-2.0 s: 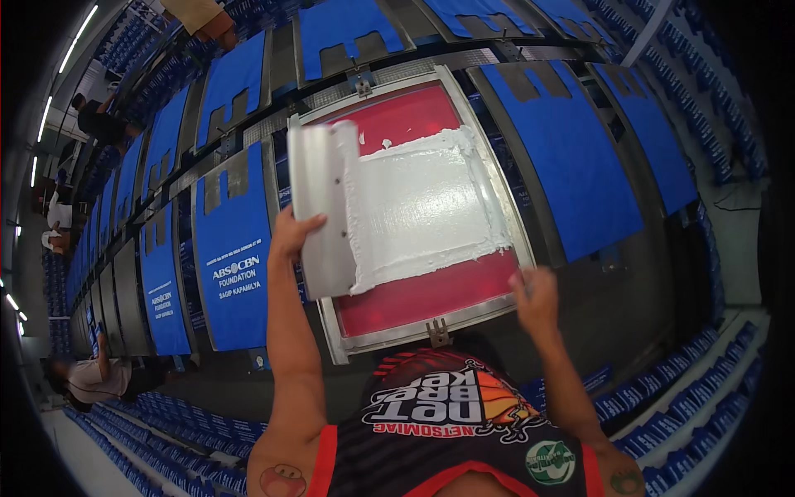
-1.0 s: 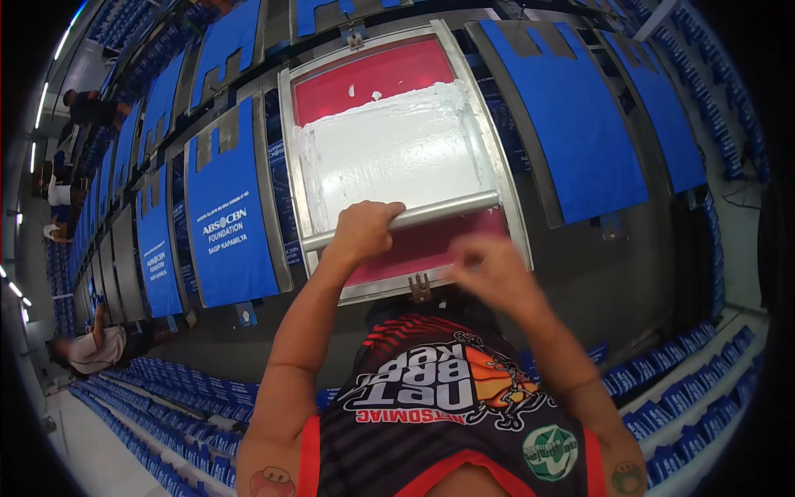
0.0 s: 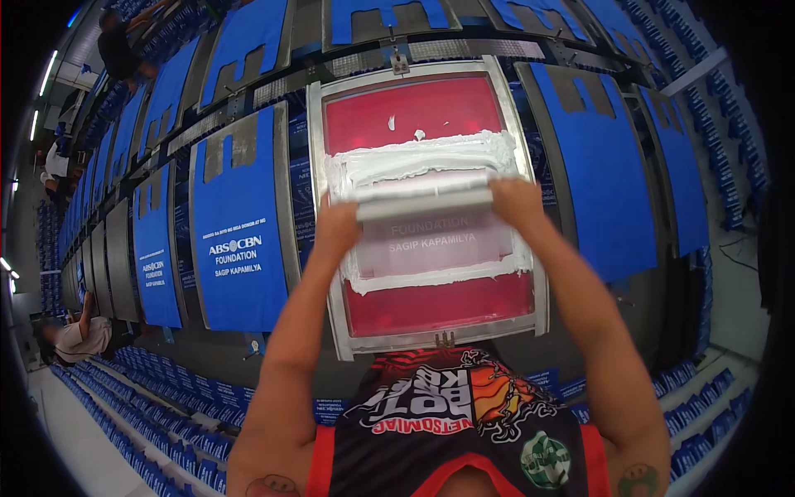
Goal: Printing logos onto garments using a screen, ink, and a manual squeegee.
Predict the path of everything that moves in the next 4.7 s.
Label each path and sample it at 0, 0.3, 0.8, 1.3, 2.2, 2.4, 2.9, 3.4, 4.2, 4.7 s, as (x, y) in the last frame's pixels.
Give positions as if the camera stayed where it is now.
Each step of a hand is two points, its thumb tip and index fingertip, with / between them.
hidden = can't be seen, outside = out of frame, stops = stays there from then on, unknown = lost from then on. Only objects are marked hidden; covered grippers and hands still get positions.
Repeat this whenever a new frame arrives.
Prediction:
metal squeegee: (424, 201) (427, 276) (424, 143) (413, 132) (413, 174) (437, 281) (423, 185) (340, 209) (530, 183) (537, 180)
red printing screen with aluminum frame: (426, 207) (426, 207) (426, 207) (420, 210) (423, 213) (426, 203) (425, 205) (434, 208) (583, 200) (580, 185)
left hand: (357, 218)/(355, 211) (353, 289)/(355, 280) (389, 157)/(380, 137) (411, 142)/(410, 121) (411, 181)/(416, 161) (424, 288)/(432, 277) (412, 191)/(421, 182) (333, 208)/(330, 199) (527, 175)/(520, 172) (536, 179)/(523, 173)
right hand: (496, 188)/(496, 190) (504, 266)/(501, 266) (487, 145)/(484, 119) (437, 352)/(437, 357) (441, 349)/(439, 351) (440, 346)/(437, 347) (440, 352)/(439, 353) (555, 268)/(567, 270) (654, 251)/(641, 258) (645, 237)/(636, 244)

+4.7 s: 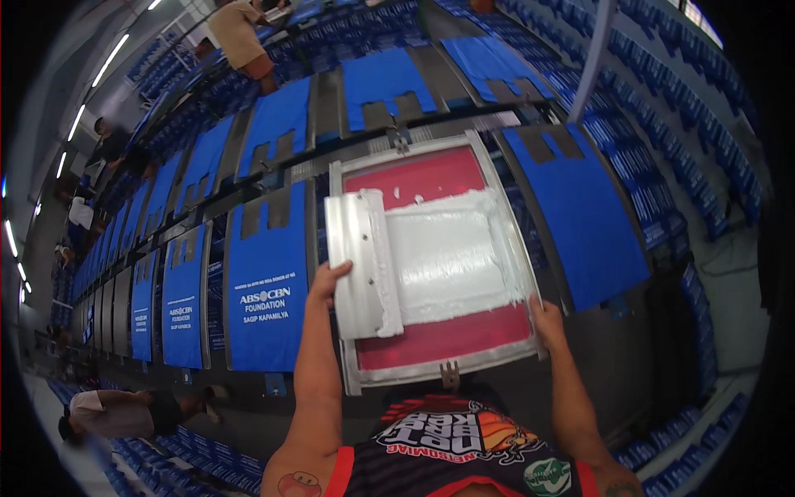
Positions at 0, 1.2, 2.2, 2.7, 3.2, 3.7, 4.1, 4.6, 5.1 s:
metal squeegee: (363, 263) (430, 292) (422, 250) (425, 254) (416, 212) (412, 186) (410, 199) (410, 196) (439, 324)
red printing screen with aluminum frame: (432, 258) (430, 267) (428, 264) (428, 264) (428, 264) (432, 271) (430, 274) (432, 276) (435, 265)
left hand: (352, 263)/(353, 259) (412, 292)/(424, 284) (373, 265)/(367, 254) (376, 272)/(368, 264) (370, 232)/(366, 219) (413, 198)/(411, 182) (410, 207)/(409, 189) (410, 206)/(410, 185) (428, 329)/(436, 320)
right hand: (532, 296)/(532, 305) (450, 384)/(453, 385) (488, 242)/(484, 231) (492, 248)/(488, 237) (482, 212)/(476, 193) (453, 390)/(453, 398) (453, 388)/(453, 391) (454, 389)/(452, 391) (448, 380)/(447, 383)

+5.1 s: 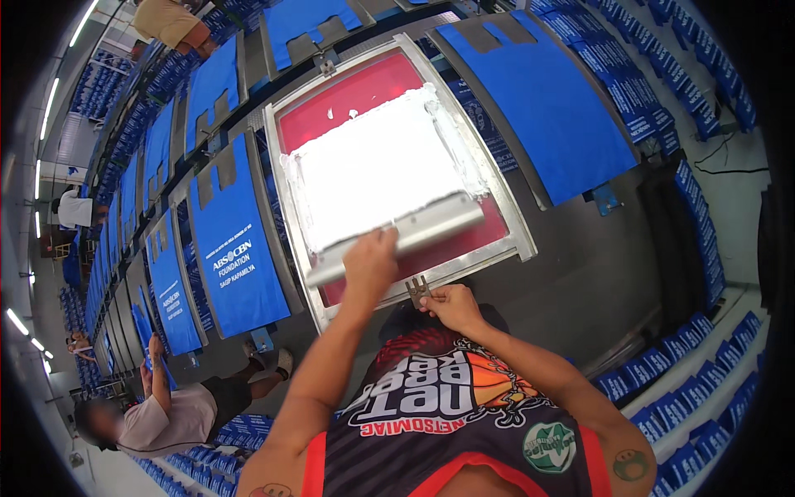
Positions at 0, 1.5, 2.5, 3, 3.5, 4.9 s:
metal squeegee: (395, 239) (309, 205) (479, 112) (490, 112) (533, 85) (528, 82)
red printing screen with aluminum frame: (388, 178) (396, 181) (535, 118) (537, 116) (524, 129) (531, 118)
left hand: (384, 247)/(391, 236) (292, 203)/(297, 201) (470, 105)/(464, 109) (483, 106)/(473, 107) (527, 91)/(531, 79) (492, 112)/(487, 106)
right hand: (423, 299)/(424, 303) (523, 195)/(521, 214) (635, 140)/(628, 157) (634, 140)/(631, 152) (598, 225)/(598, 232) (578, 84)/(577, 84)

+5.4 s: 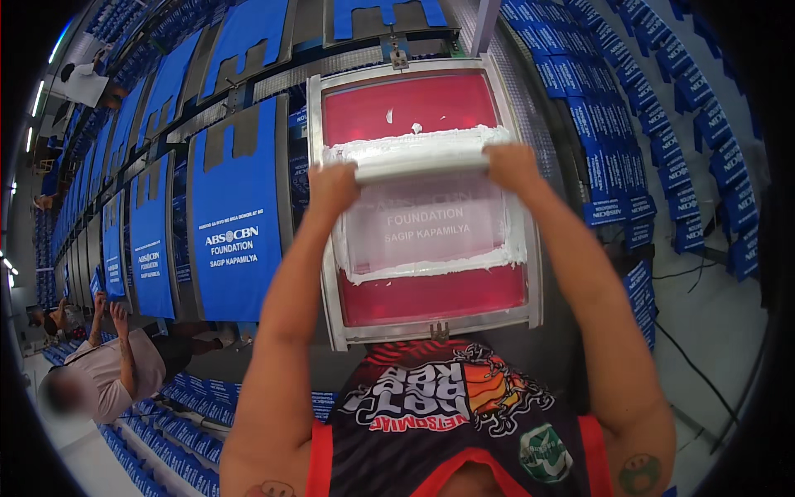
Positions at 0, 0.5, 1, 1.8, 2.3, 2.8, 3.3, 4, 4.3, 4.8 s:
metal squeegee: (420, 168) (415, 161) (407, 120) (413, 182) (417, 178) (383, 186) (352, 217) (601, 124) (567, 50) outside
red printing screen with aluminum frame: (422, 203) (422, 203) (420, 205) (425, 208) (428, 205) (431, 206) (469, 207) (644, 144) (612, 63) outside
left hand: (358, 191)/(355, 183) (352, 185)/(351, 174) (405, 133)/(404, 113) (411, 191)/(415, 173) (412, 187)/(416, 176) (379, 190)/(363, 171) (337, 217)/(332, 205) (599, 116)/(582, 114) (563, 40)/(549, 38) outside
right hand: (493, 173)/(492, 166) (490, 163)/(488, 155) (452, 333)/(462, 341) (436, 340)/(434, 342) (435, 338)/(433, 341) (483, 314)/(486, 316) (558, 254)/(548, 260) (687, 197)/(676, 212) (670, 112)/(665, 129) outside

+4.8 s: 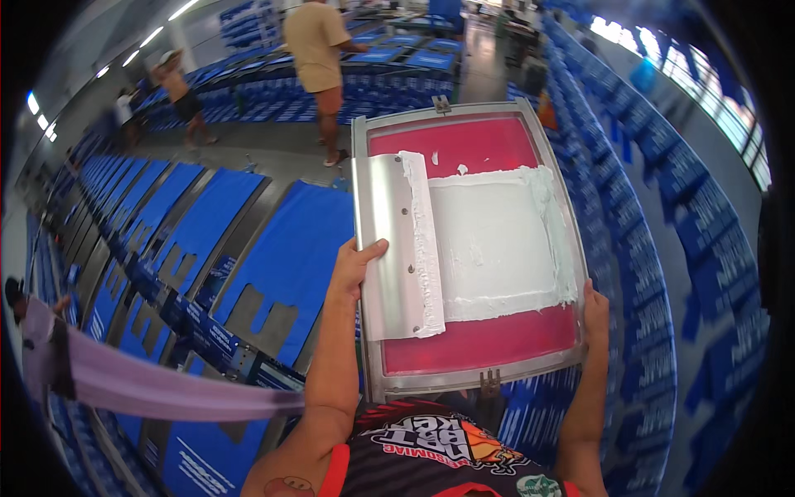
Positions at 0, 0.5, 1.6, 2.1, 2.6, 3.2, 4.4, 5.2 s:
metal squeegee: (397, 246) (389, 250) (382, 276) (382, 281) (376, 283) (346, 240) (410, 219) (332, 246)
red printing screen with aluminum frame: (467, 246) (439, 212) (370, 223) (360, 229) (359, 235) (358, 245) stops
left hand: (386, 241)/(384, 236) (378, 254)/(368, 254) (386, 278)/(379, 298) (385, 283)/(381, 303) (378, 282)/(375, 304) (361, 240)/(340, 254) (435, 249)/(426, 251) (365, 275)/(359, 283)
right hand: (589, 279)/(580, 304) (516, 188)/(519, 204) (369, 168)/(375, 179) (363, 166)/(368, 175) (359, 178)/(370, 186) (424, 186)/(420, 195) (383, 191)/(382, 192) (323, 210)/(320, 216)

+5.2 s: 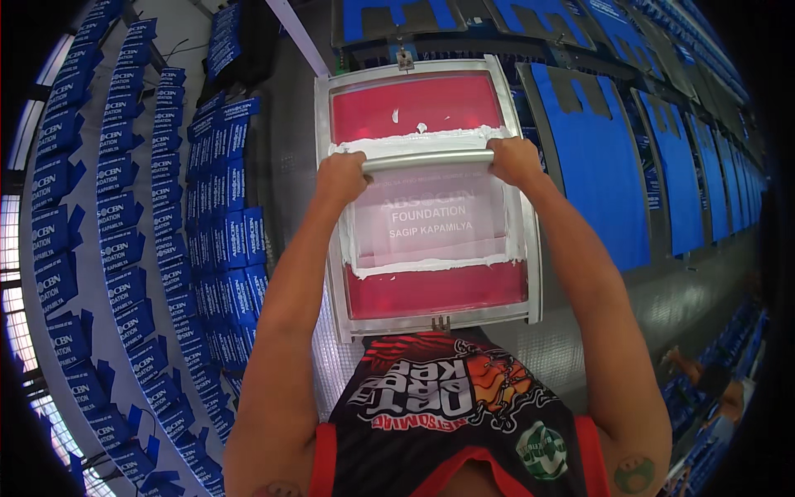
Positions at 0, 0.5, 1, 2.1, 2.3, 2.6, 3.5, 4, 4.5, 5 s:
metal squeegee: (425, 160) (427, 145) (417, 125) (418, 164) (430, 199) (364, 191) (534, 179) (542, 175) (602, 142) (618, 227)
red printing screen with aluminum frame: (425, 199) (425, 199) (424, 202) (427, 200) (432, 199) (428, 204) (595, 199) (592, 187) stops
left hand: (367, 186)/(359, 177) (369, 166)/(365, 155) (411, 137)/(411, 119) (409, 175)/(413, 158) (418, 198)/(424, 188) (361, 193)/(349, 178) (533, 176)/(515, 171) (540, 175)/(522, 170) (595, 159)/(596, 141) (606, 231)/(614, 219)
right hand: (499, 169)/(494, 163) (499, 159)/(492, 142) (435, 338)/(436, 340) (435, 334)/(433, 335) (441, 335)/(442, 338) (522, 277)/(534, 278) (652, 250)/(639, 255) (646, 232)/(636, 237) (603, 311)/(594, 313) (600, 306)/(595, 305)

